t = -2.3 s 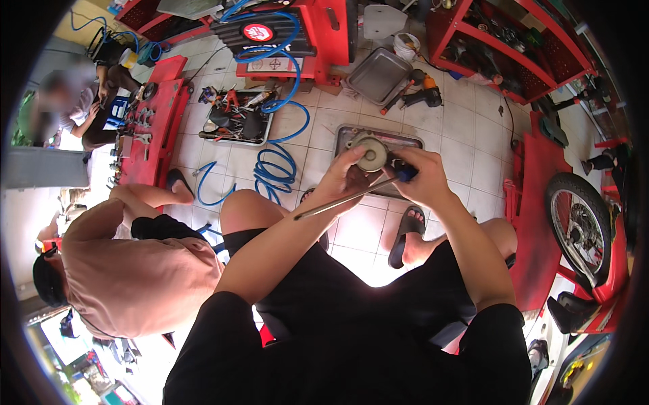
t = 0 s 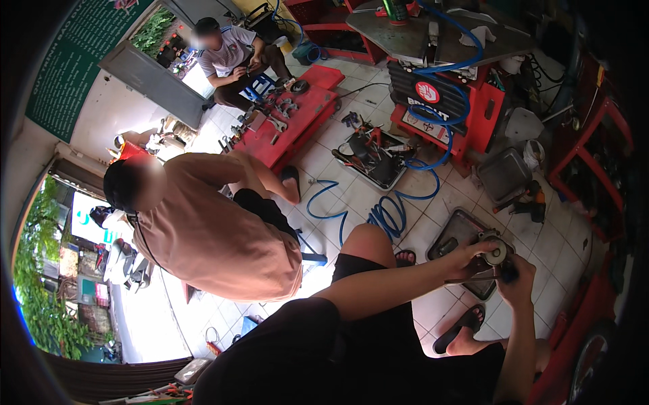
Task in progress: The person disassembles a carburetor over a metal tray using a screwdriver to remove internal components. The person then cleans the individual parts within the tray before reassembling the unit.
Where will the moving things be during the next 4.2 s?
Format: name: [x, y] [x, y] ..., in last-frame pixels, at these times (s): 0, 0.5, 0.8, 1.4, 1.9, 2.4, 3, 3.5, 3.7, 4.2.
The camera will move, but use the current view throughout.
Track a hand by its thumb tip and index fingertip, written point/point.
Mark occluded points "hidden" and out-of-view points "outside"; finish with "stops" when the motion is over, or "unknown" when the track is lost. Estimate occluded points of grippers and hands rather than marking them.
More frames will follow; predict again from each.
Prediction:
cylindrical metal motor unit (carburetor): [493, 252] [493, 250] [494, 255] [494, 251] [494, 250] [494, 250] [490, 238] stops
long blue-handled screwdriver: [502, 273] [499, 273] [499, 278] [496, 277] [500, 273] [500, 271] [542, 250] [545, 257] [547, 251] [559, 236]
left hand: [493, 243]/[498, 240] [493, 242]/[497, 241] [493, 246]/[499, 246] [494, 241]/[499, 240] [494, 242]/[500, 241] [494, 243]/[499, 241] [490, 232]/[496, 231] [489, 228]/[494, 229] [489, 227]/[494, 228] [485, 223]/[490, 224]
right hand: [497, 267]/[505, 258] [495, 267]/[504, 258] [496, 269]/[504, 261] [496, 265]/[505, 256] [497, 265]/[505, 254] [499, 265]/[505, 251] [521, 252]/[533, 237] [554, 243]/[560, 231] [556, 243]/[555, 227] [559, 252]/[560, 228]

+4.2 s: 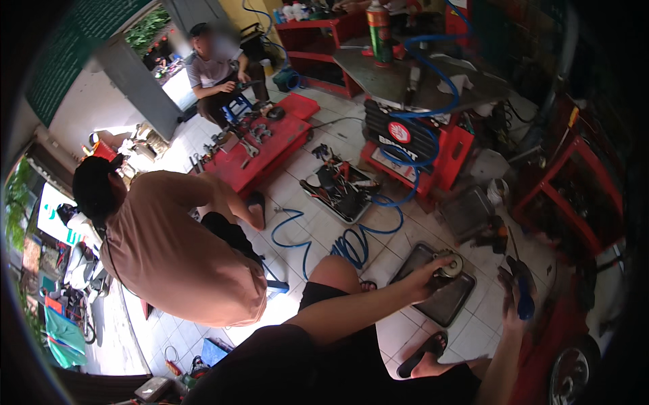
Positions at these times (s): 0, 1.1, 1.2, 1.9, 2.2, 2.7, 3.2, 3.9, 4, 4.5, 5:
cylindrical metal motor unit (carburetor): [448, 266] [440, 265] [440, 265] [444, 274] [443, 274] [447, 280] stops
long blue-handled screwdriver: [519, 265] [501, 286] [502, 286] [496, 286] [490, 288] [496, 298] [495, 288] [494, 290] [497, 292] [488, 291] [492, 300]
left hand: [447, 257]/[451, 257] [443, 256]/[440, 258] [442, 257]/[440, 257] [449, 269]/[446, 266] [447, 267]/[444, 268] [450, 272]/[449, 274] [451, 272]/[449, 275] [450, 272]/[449, 275] stops
right hand: [519, 280]/[520, 259] [492, 284]/[491, 282] [493, 284]/[492, 282] [488, 286]/[487, 282] [478, 291]/[481, 287] [475, 297]/[481, 275] [476, 292]/[482, 279] [476, 288]/[480, 281] [478, 291]/[478, 283] [473, 293]/[473, 286] [469, 294]/[467, 291]

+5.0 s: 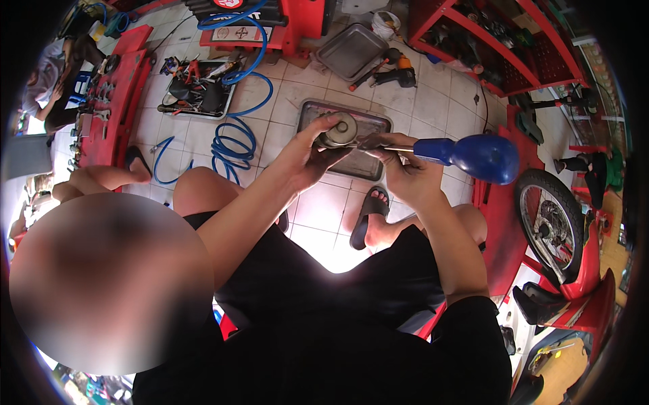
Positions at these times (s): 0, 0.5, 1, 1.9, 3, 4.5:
cylindrical metal motor unit (carburetor): [339, 132] [302, 109] [293, 109] [278, 95] [352, 109] [349, 159]
long blue-handled screwdriver: [414, 149] [469, 112] [411, 103] [374, 170] [400, 127] [362, 133]
left hand: [334, 117]/[340, 121] [295, 97]/[300, 101] [280, 92]/[293, 99] [262, 77]/[283, 93] [372, 136]/[353, 93] [360, 181]/[354, 134]
right hand: [374, 147]/[368, 143] [430, 102]/[423, 95] [405, 106]/[411, 100] [373, 177]/[375, 176] [388, 130]/[393, 134] [348, 147]/[355, 131]

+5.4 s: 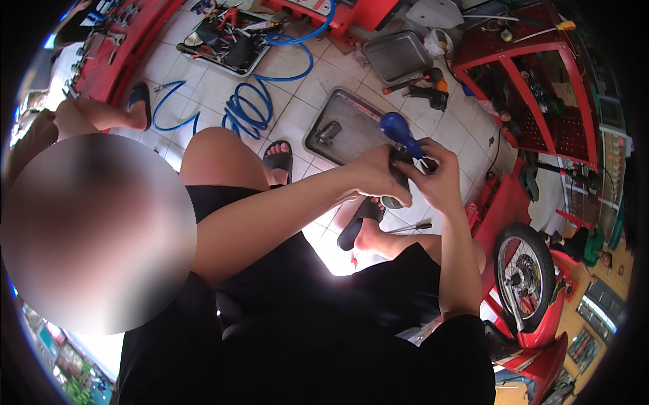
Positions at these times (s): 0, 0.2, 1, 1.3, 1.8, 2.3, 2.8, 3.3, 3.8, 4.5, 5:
cylindrical metal motor unit (carburetor): [398, 182] [400, 182] [397, 184] [397, 191] [391, 179] [387, 183] [390, 195] [393, 197] [394, 196] stops
long blue-handled screwdriver: [418, 155] [424, 157] [415, 159] [420, 165] [409, 151] [406, 163] [402, 164] [404, 164] [403, 168] [407, 172] [408, 164]
left hand: [405, 202]/[403, 165] [406, 203]/[399, 173] [406, 204]/[409, 176] [412, 209]/[416, 185] [405, 200]/[408, 178] [399, 206]/[406, 187] [399, 217]/[414, 194] [399, 219]/[414, 192] [403, 218]/[414, 199] stops
right hand: [401, 166]/[407, 155] [405, 168]/[409, 157] [407, 173]/[408, 161] [408, 179]/[413, 161] [404, 172]/[404, 148] [403, 181]/[402, 158] [406, 188]/[400, 164] [410, 194]/[396, 164] [408, 189]/[400, 157] [413, 193]/[404, 163] [411, 191]/[401, 168]

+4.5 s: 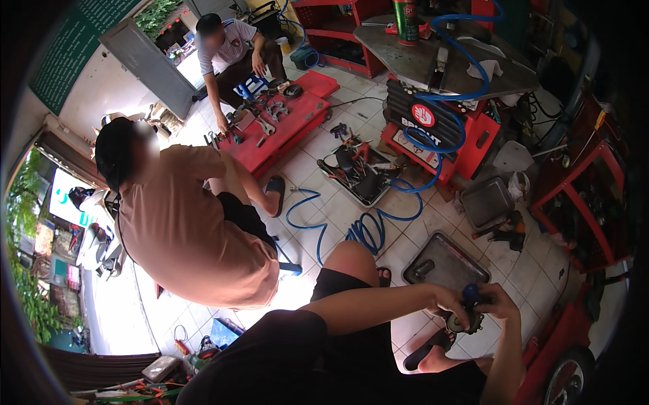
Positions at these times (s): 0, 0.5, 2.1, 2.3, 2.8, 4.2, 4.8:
cylindrical metal motor unit (carburetor): [463, 318] [463, 318] [458, 318] [458, 312] [457, 315] [460, 300] [456, 298]
long blue-handled screwdriver: [474, 298] [475, 292] [470, 297] [473, 290] [474, 287] [522, 287] [503, 297]
left hand: [464, 329]/[474, 320] [464, 328]/[474, 320] [455, 325]/[470, 312] [456, 319]/[465, 304] [454, 322]/[465, 303] [473, 306]/[463, 293] [468, 301]/[458, 292]
right hand: [475, 314]/[473, 291] [474, 313]/[470, 295] [461, 306]/[459, 285] [467, 300]/[464, 287] [467, 303]/[462, 290] [510, 285]/[519, 281] [495, 295]/[498, 286]

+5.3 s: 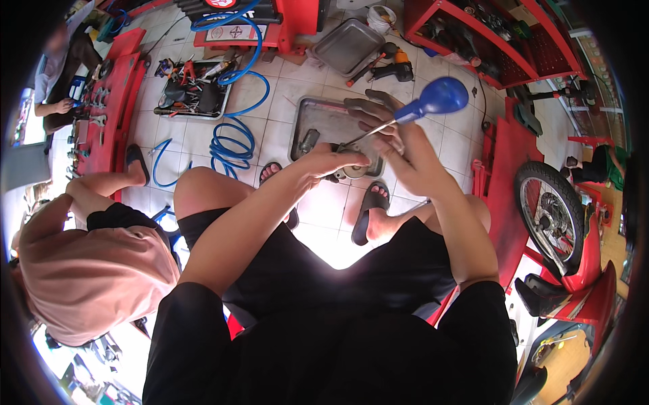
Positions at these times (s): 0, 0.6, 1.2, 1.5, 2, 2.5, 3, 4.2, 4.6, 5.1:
cylindrical metal motor unit (carburetor): [351, 164] [355, 166] [356, 168] [355, 167] [355, 168] [345, 150] [349, 130] [353, 135] [326, 181] [348, 154]
long blue-handled screwdriver: [396, 119] [396, 132] [407, 136] [408, 152] [400, 144] [397, 155] [447, 101] [474, 102] [455, 104] hidden
left hand: [368, 165]/[352, 154] [368, 166]/[351, 157] [373, 169]/[357, 157] [370, 165]/[354, 156] [368, 166]/[354, 158] [362, 155]/[350, 137] [333, 108]/[358, 117] [352, 150]/[359, 117] [334, 202]/[328, 164] [351, 169]/[347, 141]
right hand: [377, 139]/[375, 119] [373, 144]/[369, 127] [374, 144]/[377, 123] [375, 151]/[375, 114] [369, 144]/[362, 129] [366, 144]/[356, 138] [412, 100]/[408, 91] [454, 113]/[445, 101] [445, 108]/[438, 98] [504, 97]/[494, 99]

